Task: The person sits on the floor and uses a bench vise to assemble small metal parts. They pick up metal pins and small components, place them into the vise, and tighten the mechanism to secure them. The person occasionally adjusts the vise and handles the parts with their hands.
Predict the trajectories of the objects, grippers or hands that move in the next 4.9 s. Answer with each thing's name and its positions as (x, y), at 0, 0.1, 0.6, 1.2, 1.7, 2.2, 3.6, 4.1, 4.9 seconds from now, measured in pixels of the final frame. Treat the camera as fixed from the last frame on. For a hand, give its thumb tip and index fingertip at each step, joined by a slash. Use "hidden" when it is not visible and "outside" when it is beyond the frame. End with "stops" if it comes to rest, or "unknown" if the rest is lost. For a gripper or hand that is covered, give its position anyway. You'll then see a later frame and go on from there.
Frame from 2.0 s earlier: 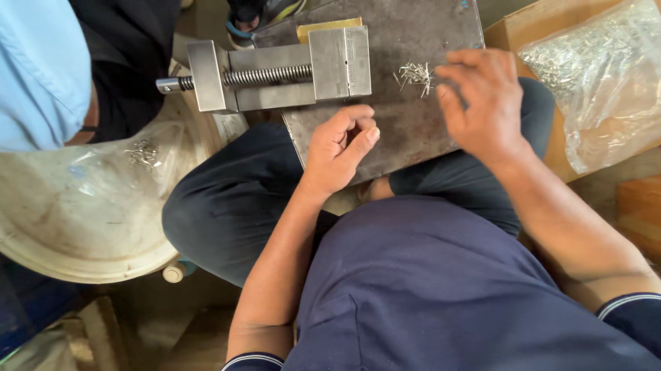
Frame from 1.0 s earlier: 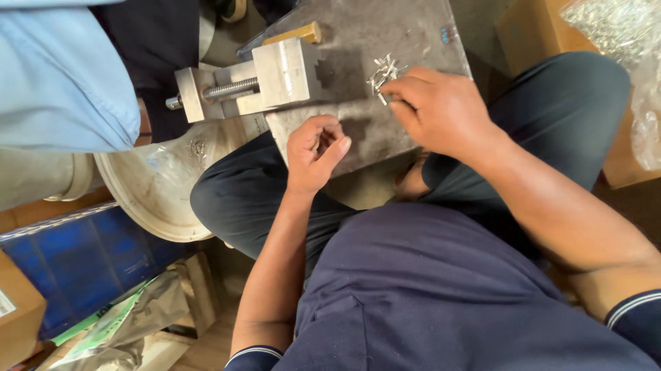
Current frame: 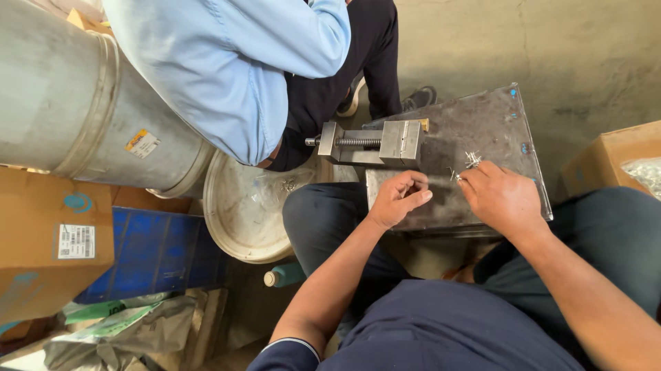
small metal pin: hidden hidden hidden hidden hidden (446, 177) (415, 174) (399, 146) hidden
left hand: (428, 197)/(427, 187) (428, 195)/(427, 185) (434, 195)/(432, 186) (440, 203)/(436, 192) (426, 208)/(422, 196) (418, 196)/(418, 182) (410, 180)/(409, 177) (414, 180)/(414, 172) (408, 178)/(408, 176)
right hand: (462, 184)/(466, 180) (460, 185)/(464, 182) (450, 185)/(458, 189) (450, 186)/(457, 186) (443, 187)/(452, 183) (449, 180)/(453, 171) (423, 177)/(426, 172) (403, 145)/(407, 144) (444, 166)/(448, 163)

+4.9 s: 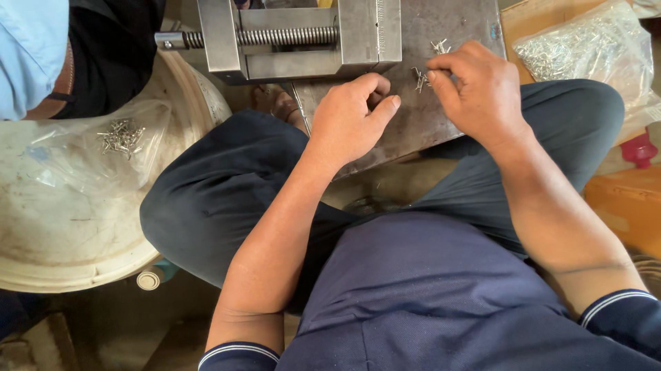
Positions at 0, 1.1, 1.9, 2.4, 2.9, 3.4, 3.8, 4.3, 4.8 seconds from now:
small metal pin: (426, 72) (406, 85) (385, 61) hidden hidden hidden hidden hidden hidden
small metal pin: hidden hidden hidden (420, 74) (416, 91) (413, 107) (412, 113) (409, 65) (383, 58)
left hand: (396, 101)/(387, 96) (404, 98)/(400, 98) (407, 112)/(397, 94) (395, 104)/(387, 87) (414, 118)/(405, 96) (415, 119)/(408, 120) (413, 123)/(410, 126) (404, 110)/(397, 85) (408, 114)/(400, 87)
right hand: (431, 75)/(435, 71) (415, 84)/(414, 78) (393, 58)/(396, 54) (427, 71)/(430, 67) (421, 97)/(431, 94) (425, 103)/(418, 105) (423, 119)/(421, 108) (419, 66)/(425, 66) (394, 55)/(400, 55)

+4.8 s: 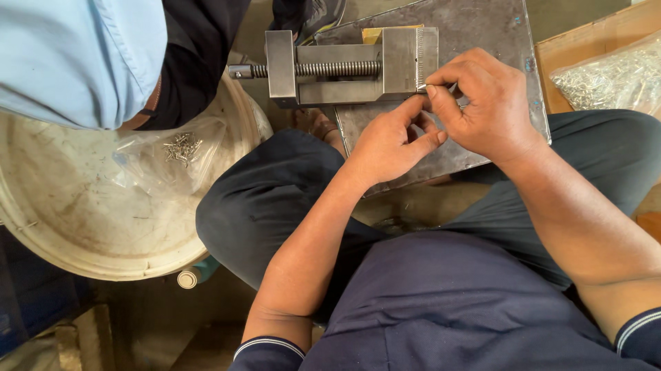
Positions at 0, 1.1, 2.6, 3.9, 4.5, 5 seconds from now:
small metal pin: hidden hidden (447, 106) (416, 86) hidden hidden
left hand: (442, 139)/(436, 113) (432, 143)/(419, 135) (433, 121)/(430, 119) (438, 129)/(430, 103) (414, 122)/(414, 105) (195, 57)/(229, 89)
right hand: (432, 85)/(438, 85) (456, 108)/(459, 96) (452, 108)/(455, 102) (446, 87)/(447, 78) (491, 112)/(491, 103) (483, 118)/(480, 107)

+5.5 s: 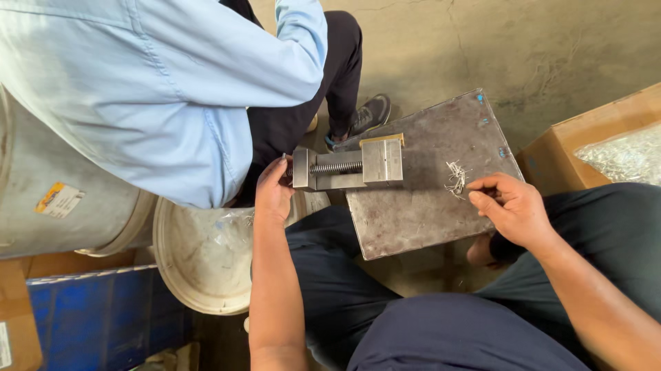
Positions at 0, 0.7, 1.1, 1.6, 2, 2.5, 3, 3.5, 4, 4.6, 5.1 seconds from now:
brass bar: (382, 138) (382, 138) hidden hidden hidden hidden hidden (420, 132) (436, 113) (407, 120) (392, 136)
left hand: (283, 161)/(290, 160) (289, 153)/(295, 157) (290, 152)/(297, 153) (297, 150)/(294, 167) (293, 151)/(288, 169) (286, 154)/(282, 169) (402, 183)/(372, 126) (399, 179)/(383, 125) (391, 187)/(386, 133) (385, 183)/(384, 136) (387, 179)/(385, 134)
right hand: (474, 197)/(471, 189) (433, 179)/(434, 151) (338, 185)/(346, 130) (352, 191)/(363, 135) (355, 193)/(363, 146) (351, 200)/(357, 148) (401, 135)/(386, 129) (435, 136)/(420, 124) (443, 89)/(441, 90) (414, 82)/(413, 106) (391, 102)/(396, 131)

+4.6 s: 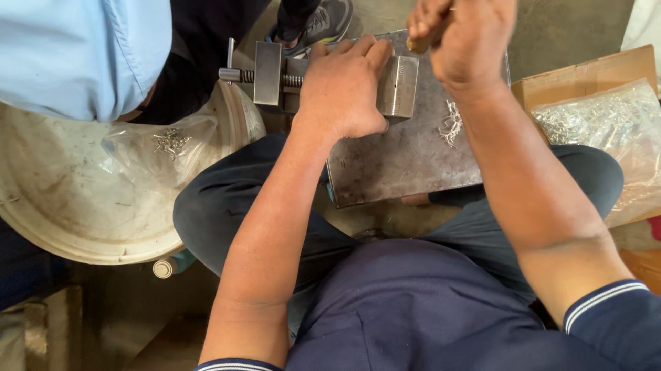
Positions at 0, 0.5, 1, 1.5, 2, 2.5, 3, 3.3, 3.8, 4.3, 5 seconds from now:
steel vise with screw handle: (333, 82) (333, 80) (333, 79) (330, 75) (333, 77) (335, 80) (335, 81) (339, 81) (337, 85) (330, 106) (334, 92)
brass bar: (429, 34) (413, 56) (408, 86) (409, 78) (410, 70) (409, 46) (432, 64) (446, 75) (427, 70) hidden hidden
left hand: (372, 121)/(383, 54) (374, 116)/(385, 51) (375, 119)/(383, 56) (374, 117)/(383, 54) (379, 120)/(385, 49) (377, 121)/(385, 45) (384, 124)/(388, 48) (385, 126)/(390, 53) (384, 128)/(388, 57) (385, 144)/(383, 66) (244, 54)/(254, 70)
right hand: outside/(438, 14) outside/(413, 49) (429, 26)/(416, 76) (407, 48)/(408, 89) (403, 12)/(402, 64) outside/(403, 33) unknown

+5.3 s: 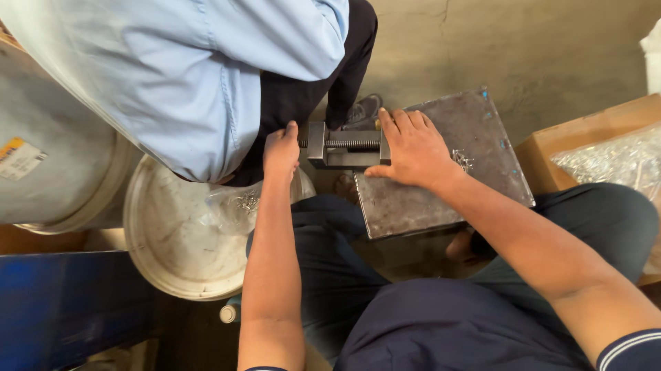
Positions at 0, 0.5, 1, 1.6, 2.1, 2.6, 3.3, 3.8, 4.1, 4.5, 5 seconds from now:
steel vise with screw handle: (357, 144) (357, 144) (358, 145) (358, 145) (388, 127) (369, 148) (365, 144) (367, 144) (365, 146) (377, 145) (377, 145)
left hand: (292, 121)/(298, 144) (294, 134)/(298, 140) (294, 150)/(289, 146) (294, 141)/(284, 126) (320, 130)/(302, 113) (298, 135)/(293, 139) (288, 126)/(283, 124) (288, 125)/(287, 126) (289, 127)/(287, 128) (364, 185)/(375, 183) (405, 176)/(434, 180)
right hand: (369, 174)/(384, 111) (373, 170)/(384, 109) (373, 168)/(388, 113) (370, 175)/(381, 110) (461, 193)/(457, 169) (436, 219)/(433, 202) (430, 216)/(429, 197) (428, 216)/(428, 199) (427, 219)/(426, 200) (430, 186)/(440, 132) (420, 185)/(422, 119)

